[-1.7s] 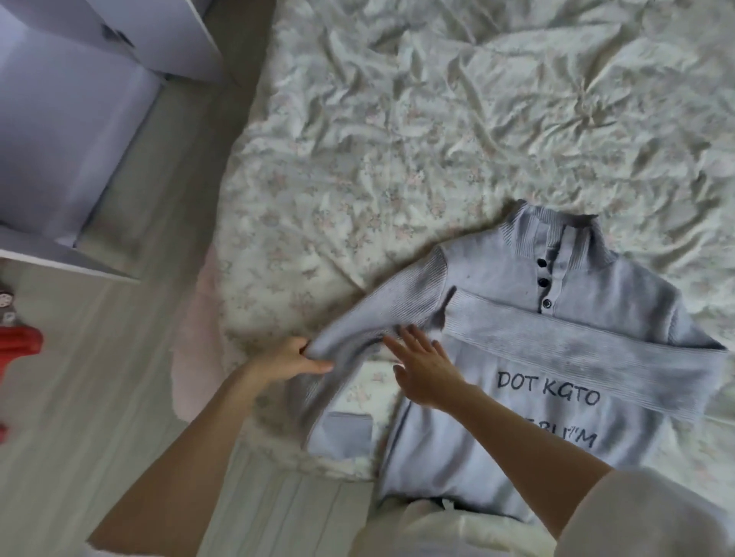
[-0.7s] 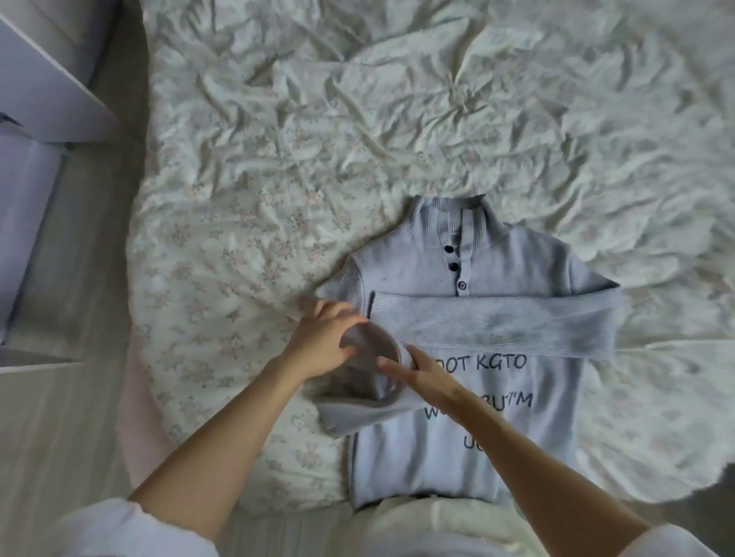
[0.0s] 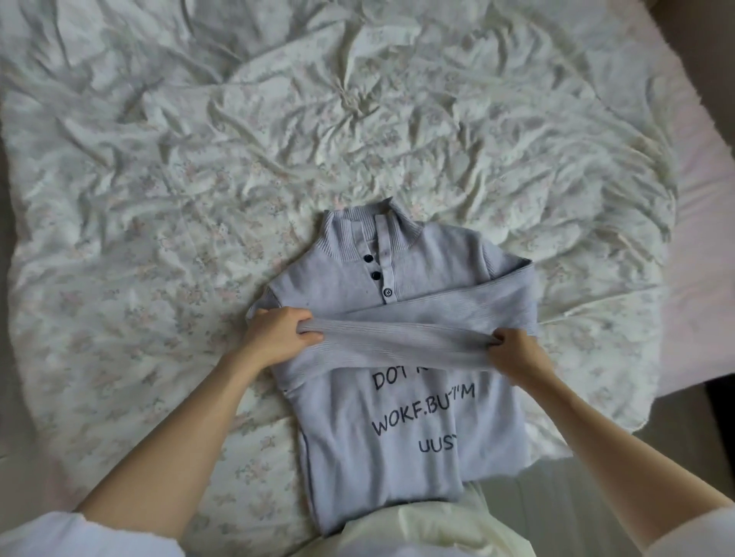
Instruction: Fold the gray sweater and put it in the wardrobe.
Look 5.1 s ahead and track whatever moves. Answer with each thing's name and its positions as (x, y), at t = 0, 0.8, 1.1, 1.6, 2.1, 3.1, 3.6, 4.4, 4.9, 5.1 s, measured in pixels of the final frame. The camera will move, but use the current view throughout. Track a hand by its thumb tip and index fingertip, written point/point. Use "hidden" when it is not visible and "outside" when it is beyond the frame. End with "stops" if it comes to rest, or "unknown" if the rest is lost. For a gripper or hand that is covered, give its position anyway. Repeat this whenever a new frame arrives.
gray sweater: (400, 362) (408, 352) (408, 357) (408, 357) (432, 404) (390, 299) (387, 299) (340, 301) stops
left hand: (325, 330)/(305, 332) (310, 351)/(259, 337) (334, 412)/(310, 415) (324, 486)/(322, 498) outside/(344, 555) (259, 299)/(260, 304) (297, 312)/(281, 319) (246, 314)/(278, 320) (297, 320)/(287, 325) (271, 316)/(272, 317)
right hand: (498, 352)/(496, 358) (513, 314)/(530, 307) (490, 398)/(503, 400) (540, 450)/(542, 458) (567, 472)/(575, 492) (519, 271)/(507, 267) (481, 282)/(516, 284) (324, 325)/(318, 303) (370, 371)/(349, 350) (378, 338)/(364, 313)

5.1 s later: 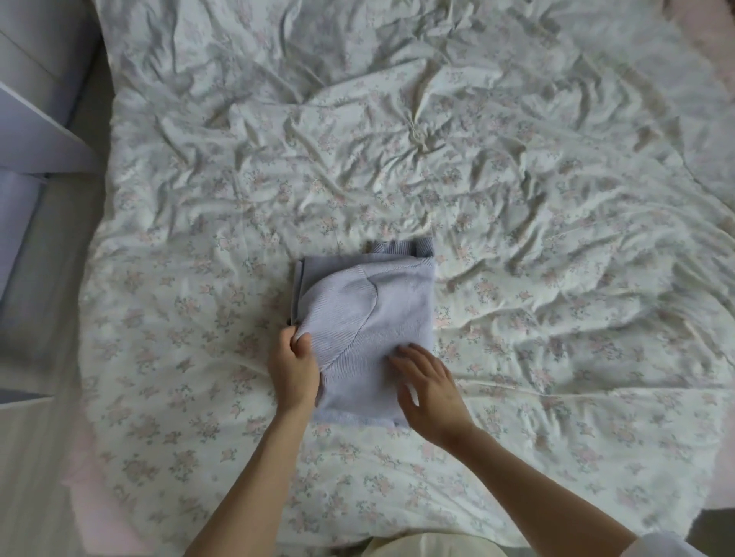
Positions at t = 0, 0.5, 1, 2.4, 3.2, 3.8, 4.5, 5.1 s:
left hand: (301, 335)/(301, 334) (348, 338)/(354, 301) (316, 319)/(298, 289) unknown
right hand: (399, 380)/(390, 350) (382, 392)/(374, 354) (412, 371)/(409, 343) unknown

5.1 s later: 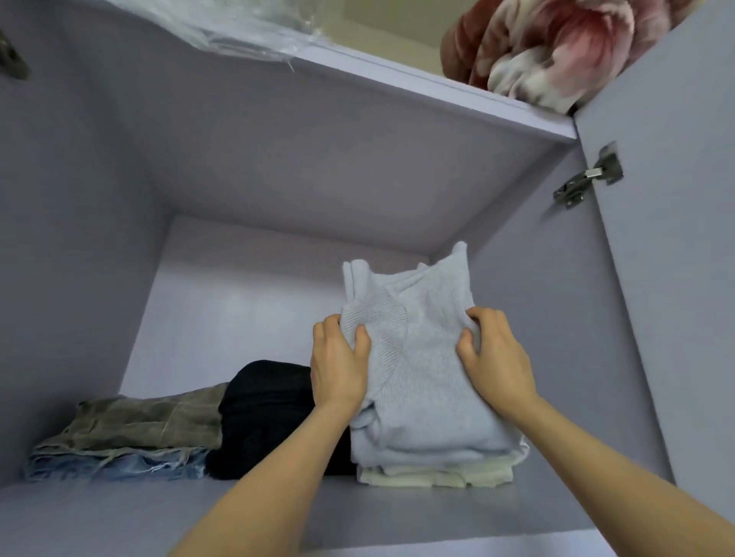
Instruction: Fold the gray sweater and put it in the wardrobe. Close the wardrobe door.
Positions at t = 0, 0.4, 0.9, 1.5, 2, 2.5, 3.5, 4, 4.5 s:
gray sweater: (419, 365) (403, 377) (412, 388) (412, 388) (412, 388) (412, 388) hidden hidden hidden
plain wardrobe door: (678, 264) (678, 264) (678, 264) (678, 264) (678, 264) outside (560, 493) outside outside
left hand: (359, 322)/(343, 317) (371, 349)/(351, 348) (361, 342)/(358, 320) (463, 393)/(449, 346) unknown
right hand: (464, 330)/(466, 312) (433, 339)/(433, 335) (422, 351)/(423, 342) (577, 407)/(544, 391) unknown

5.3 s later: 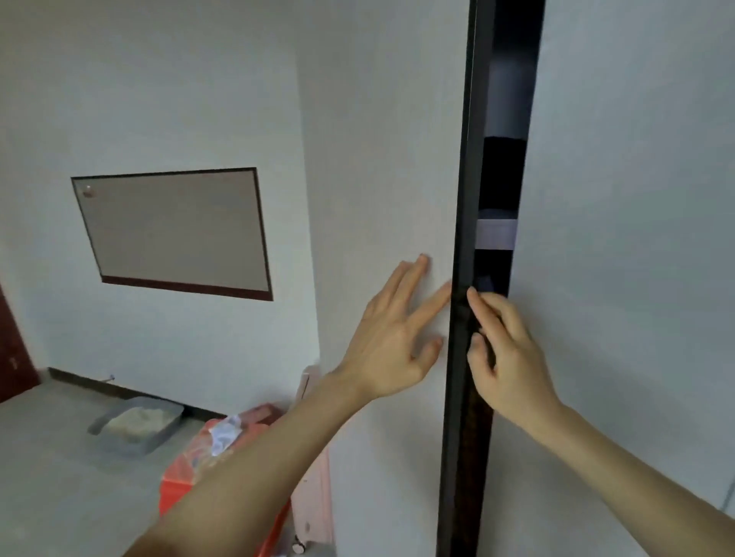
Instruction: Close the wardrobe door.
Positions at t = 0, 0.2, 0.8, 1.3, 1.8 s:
wardrobe door with long black handle: (388, 276) (406, 243) (414, 198) (414, 200) (408, 192)
left hand: (438, 336)/(449, 275) (463, 318)/(485, 265) (482, 288)/(499, 243) (476, 285)/(493, 239) (456, 268)/(467, 212)
right hand: (471, 332)/(468, 290) (495, 310)/(499, 271) (510, 280)/(514, 251) (505, 277)/(514, 241) (497, 266)/(496, 222)

